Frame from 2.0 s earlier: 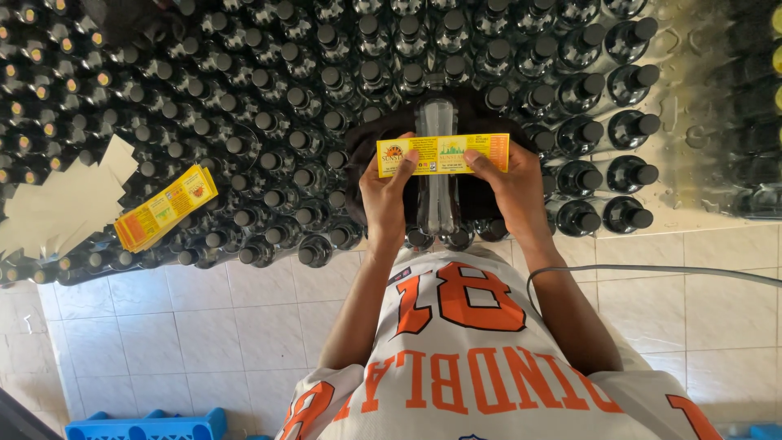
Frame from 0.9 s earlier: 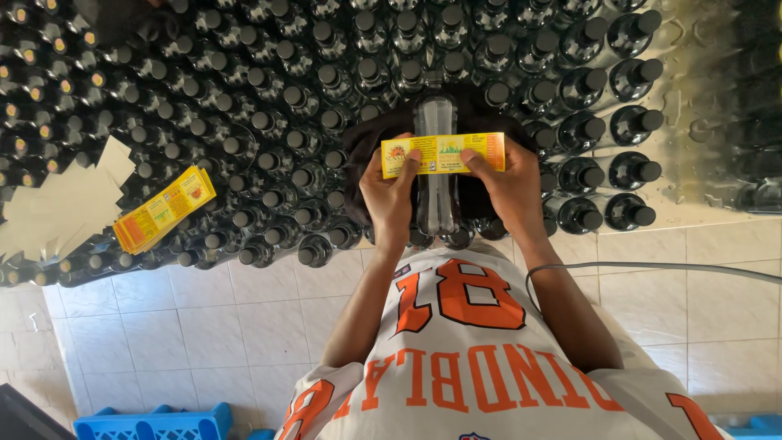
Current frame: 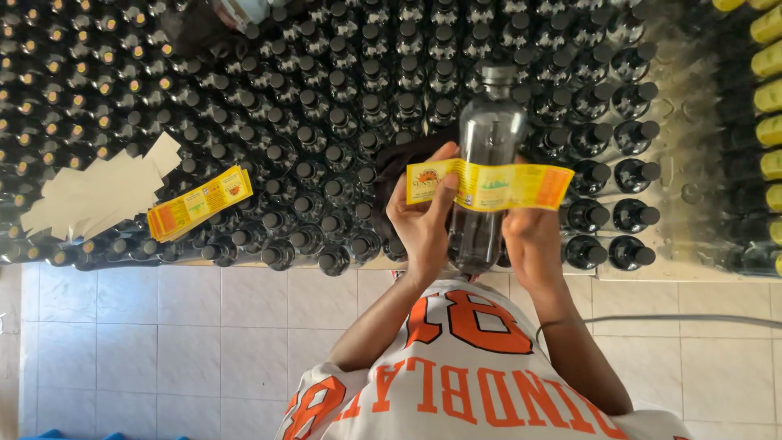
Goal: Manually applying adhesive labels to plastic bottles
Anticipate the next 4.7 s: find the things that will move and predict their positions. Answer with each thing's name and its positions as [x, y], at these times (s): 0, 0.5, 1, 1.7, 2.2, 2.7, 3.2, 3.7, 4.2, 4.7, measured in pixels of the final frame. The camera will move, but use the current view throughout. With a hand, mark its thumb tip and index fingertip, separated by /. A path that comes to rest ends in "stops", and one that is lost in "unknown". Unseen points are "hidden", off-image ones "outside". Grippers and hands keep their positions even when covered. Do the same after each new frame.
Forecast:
clear plastic bottle with black cap: [485, 171] [490, 178] [509, 168] [479, 184] [463, 187] [444, 198] [463, 198] [478, 207] [463, 201] [455, 198]
yellow adhesive label: [489, 186] [488, 199] [491, 209] [476, 222] [467, 224] [453, 229] [478, 217] [493, 227] [477, 226] [465, 219]
left hand: [463, 177]/[451, 172] [453, 193]/[431, 157] [467, 228]/[464, 210] [466, 237]/[446, 181] [453, 221]/[443, 171] [420, 208]/[434, 169] [469, 216]/[458, 169] [504, 241]/[486, 185] [501, 224]/[482, 186] [491, 216]/[466, 184]
right hand: [496, 219]/[501, 173] [465, 240]/[483, 199] [458, 231]/[487, 199] [444, 224]/[483, 206] [449, 222]/[487, 196] [438, 232]/[474, 200] [438, 255]/[472, 220] [474, 268]/[479, 238] [454, 272]/[474, 227] [452, 273]/[512, 192]

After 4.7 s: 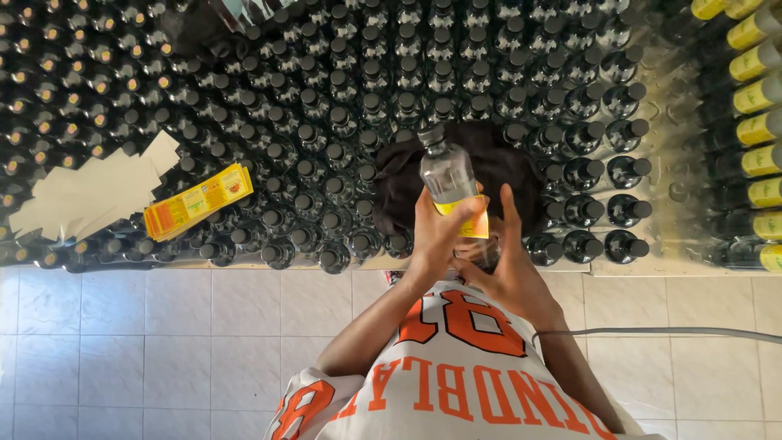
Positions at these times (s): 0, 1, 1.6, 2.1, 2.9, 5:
clear plastic bottle with black cap: [455, 193] [452, 188] [490, 184] [641, 241] outside hidden
yellow adhesive label: [464, 214] [466, 206] [496, 199] [593, 240] outside hidden
left hand: [490, 209]/[464, 181] [483, 183]/[470, 160] [544, 238]/[517, 180] [579, 260]/[607, 201] [548, 199]/[509, 153] [538, 197]/[502, 154]
right hand: [453, 267]/[509, 186] [458, 241]/[521, 198] [492, 237]/[573, 198] [695, 274]/[728, 219] outside outside

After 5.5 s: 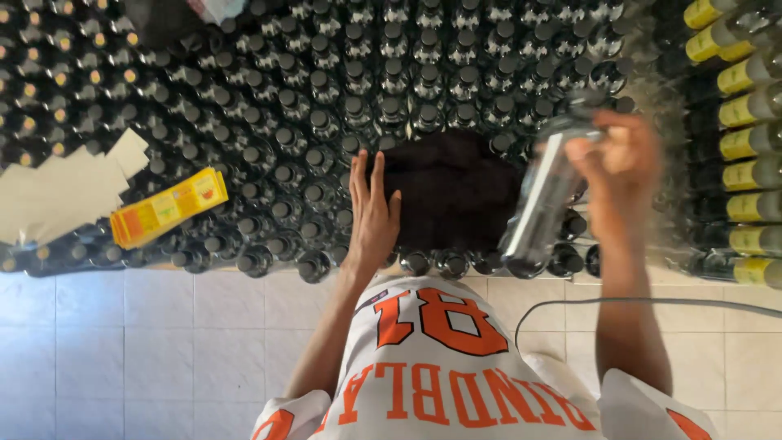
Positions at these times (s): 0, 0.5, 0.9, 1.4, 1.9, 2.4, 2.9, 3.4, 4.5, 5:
clear plastic bottle with black cap: [547, 189] [443, 200] stops
yellow adhesive label: [169, 207] [169, 207] [169, 207] [169, 207] [169, 207] [169, 207] [169, 207] [169, 207] [165, 208] [298, 182]
left hand: [395, 190]/[381, 155] [390, 186]/[379, 172] [383, 169]/[379, 168] [403, 195]/[409, 184] [397, 184]/[404, 178] [428, 177]/[431, 178] [416, 192]/[408, 173] [340, 177]/[346, 174] [206, 212]/[205, 199] [285, 197]/[271, 197]
right hand: [573, 144]/[595, 120] [434, 155]/[453, 141] [437, 156]/[452, 140] [477, 160]/[491, 143] [500, 202]/[506, 204] [440, 183]/[443, 174] [461, 208]/[464, 190] [540, 194]/[547, 179] [582, 195]/[568, 200] [515, 204]/[515, 199]

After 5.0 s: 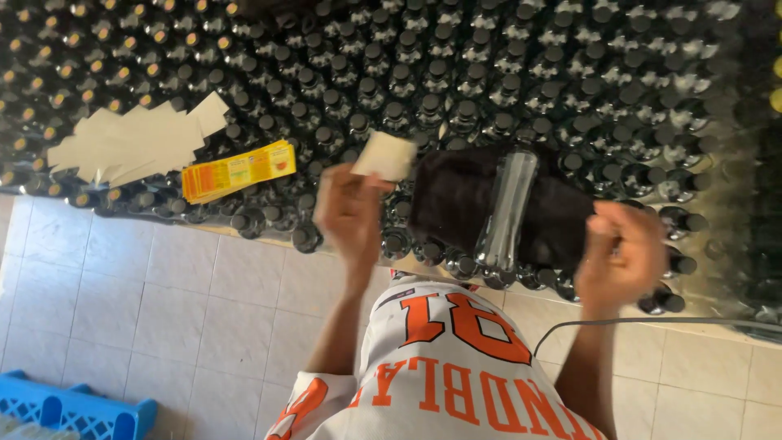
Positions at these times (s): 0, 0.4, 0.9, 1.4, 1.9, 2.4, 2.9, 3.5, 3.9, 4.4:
yellow adhesive label: [381, 163] [556, 221] [563, 237] [561, 242] [574, 245] [574, 249] [558, 226] [543, 245] [573, 223] [560, 237]
white label backing paper: [381, 163] [547, 221] [553, 238] [555, 244] [568, 246] [569, 250] [553, 227] [537, 246] [568, 224] [519, 242]
left hand: [376, 174]/[363, 172] [517, 222]/[519, 213] [534, 221]/[537, 212] [548, 235]/[550, 226] [553, 235]/[552, 230] [550, 240]/[550, 236] [522, 210]/[524, 206] [552, 241]/[551, 200] [563, 284]/[582, 228] [515, 226]/[537, 225]
right hand: [604, 216]/[601, 212] [534, 229]/[570, 201] [534, 232]/[552, 207] [560, 228]/[566, 219] [556, 231]/[565, 222] [568, 227]/[571, 226] [581, 241]/[585, 252] [567, 246]/[570, 239] [613, 261]/[612, 248] [533, 252]/[528, 241]

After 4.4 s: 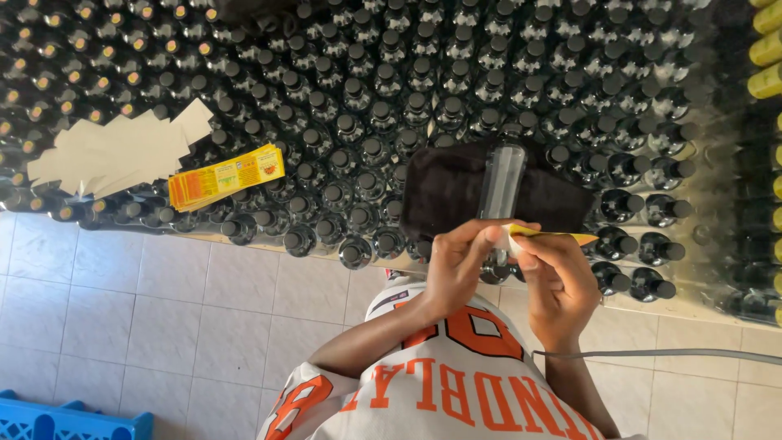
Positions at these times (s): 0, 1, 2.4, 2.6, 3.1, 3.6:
yellow adhesive label: [547, 235] [583, 220] [489, 202] [502, 212] [507, 237] [512, 196]
white label backing paper: [508, 240] [97, 160] [98, 153] stops
left hand: [503, 226]/[524, 223] [51, 154]/[48, 147] [455, 206]/[455, 190] [470, 210]/[471, 196] [478, 224]/[476, 214] [488, 184]/[480, 182]
right hand: [522, 250]/[516, 239] [627, 237]/[630, 243] [511, 255]/[497, 235] [524, 238]/[515, 226] [521, 239]/[527, 239] [524, 198]/[533, 195]

